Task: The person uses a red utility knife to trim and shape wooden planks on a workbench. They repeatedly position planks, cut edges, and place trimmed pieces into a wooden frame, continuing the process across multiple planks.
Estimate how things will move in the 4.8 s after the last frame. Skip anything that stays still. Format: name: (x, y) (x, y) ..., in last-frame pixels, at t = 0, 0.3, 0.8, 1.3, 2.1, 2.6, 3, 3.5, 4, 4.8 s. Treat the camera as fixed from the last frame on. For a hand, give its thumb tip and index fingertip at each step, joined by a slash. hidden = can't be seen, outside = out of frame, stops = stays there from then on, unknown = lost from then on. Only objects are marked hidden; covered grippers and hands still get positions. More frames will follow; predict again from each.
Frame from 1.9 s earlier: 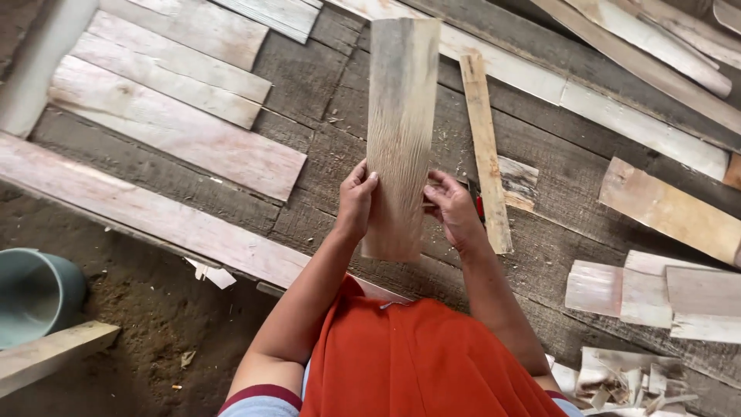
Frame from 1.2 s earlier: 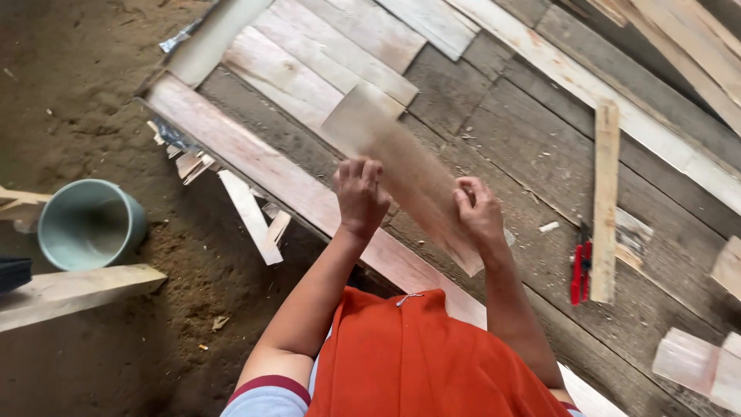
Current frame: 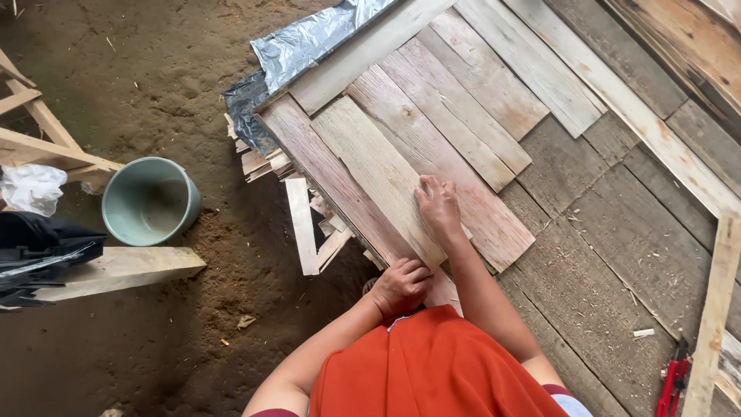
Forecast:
tan veneer plank with grey stain: (386, 180) (383, 180) (460, 197) (568, 241) stops
left hand: (429, 286)/(428, 285) (428, 286)/(426, 285) (454, 273)/(437, 275) (477, 248)/(478, 218) (477, 185)/(469, 159) (478, 190)/(467, 159) (478, 190)/(468, 159) (478, 189)/(469, 159) (487, 161)/(476, 134) (487, 148)/(476, 128)
right hand: (416, 192)/(420, 180) (415, 193)/(421, 180) (516, 210)/(513, 220) (584, 279)/(605, 274) (484, 258)/(511, 222) (484, 257)/(511, 225) (485, 258)/(510, 227) (486, 256)/(511, 224) (494, 204)/(519, 175) (488, 186)/(513, 153)

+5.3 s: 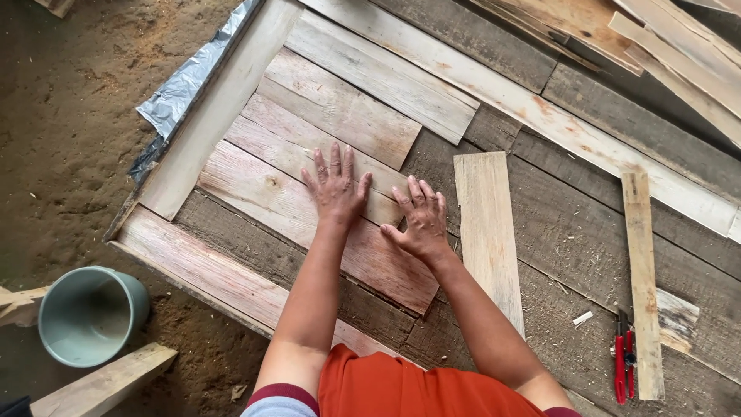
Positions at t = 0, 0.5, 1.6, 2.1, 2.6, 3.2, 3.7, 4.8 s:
tan veneer plank with grey stain: (489, 243) (489, 243) (484, 247) (483, 254) (480, 282) (484, 254) (547, 229) (547, 179)
narrow wooden straightedge stick: (643, 284) (643, 284) (643, 284) (643, 284) (643, 284) (643, 284) (582, 334) (513, 303)
left hand: (370, 176)/(349, 150) (370, 176)/(349, 150) (405, 230)/(393, 201) (425, 294)/(421, 265) (481, 304)/(479, 302) (490, 282)/(482, 270) (554, 257)/(545, 246) (552, 200)/(515, 183)
right hand: (382, 229)/(395, 190) (382, 228)/(394, 190) (453, 270)/(493, 231) (469, 288)/(512, 245) (477, 346)/(507, 297) (609, 318)/(620, 306) (602, 354)/(627, 340) (662, 242)/(674, 234)

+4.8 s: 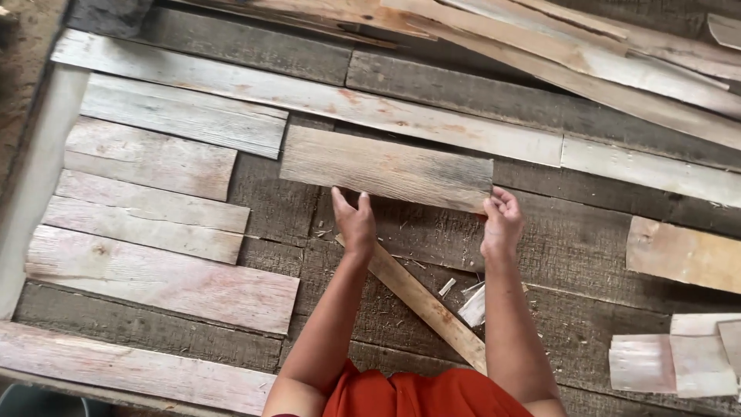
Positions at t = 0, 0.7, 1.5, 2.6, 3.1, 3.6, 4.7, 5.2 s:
tan veneer plank with grey stain: (387, 169) (384, 163) (376, 160) stops
red utility knife: hidden hidden hidden hidden hidden hidden (505, 327) (482, 284)
small dark-stained veneer scrap: (476, 306) (476, 306) (476, 306) (476, 306) (476, 306) (476, 306) (495, 313) (466, 306)
left hand: (367, 196)/(335, 188) (353, 185)/(318, 164) (347, 179)/(318, 156) (350, 175)/(319, 153) (350, 176)/(321, 154) (344, 176)/(318, 154) (438, 349)/(447, 311) (390, 282)/(389, 246)
right hand: (485, 204)/(496, 192) (456, 191)/(473, 179) (458, 189)/(469, 177) (460, 188)/(472, 174) (458, 189)/(471, 174) (473, 191)/(481, 181) (486, 346)/(508, 331) (471, 296)/(473, 278)

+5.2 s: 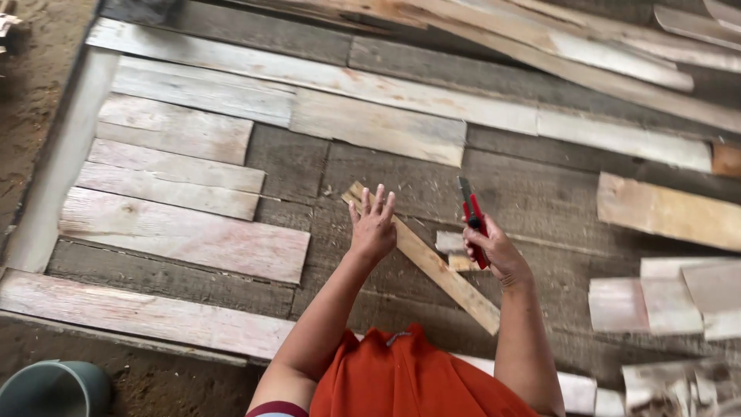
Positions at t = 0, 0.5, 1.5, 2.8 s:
red utility knife: (474, 222) (449, 140) (402, 176) (224, 123)
left hand: (393, 229)/(392, 196) (353, 138)/(333, 119) (344, 202)/(325, 179) (163, 135)/(146, 115)
right hand: (464, 229)/(466, 217) (440, 149)/(448, 148) (396, 187)/(404, 180) (216, 131)/(231, 119)

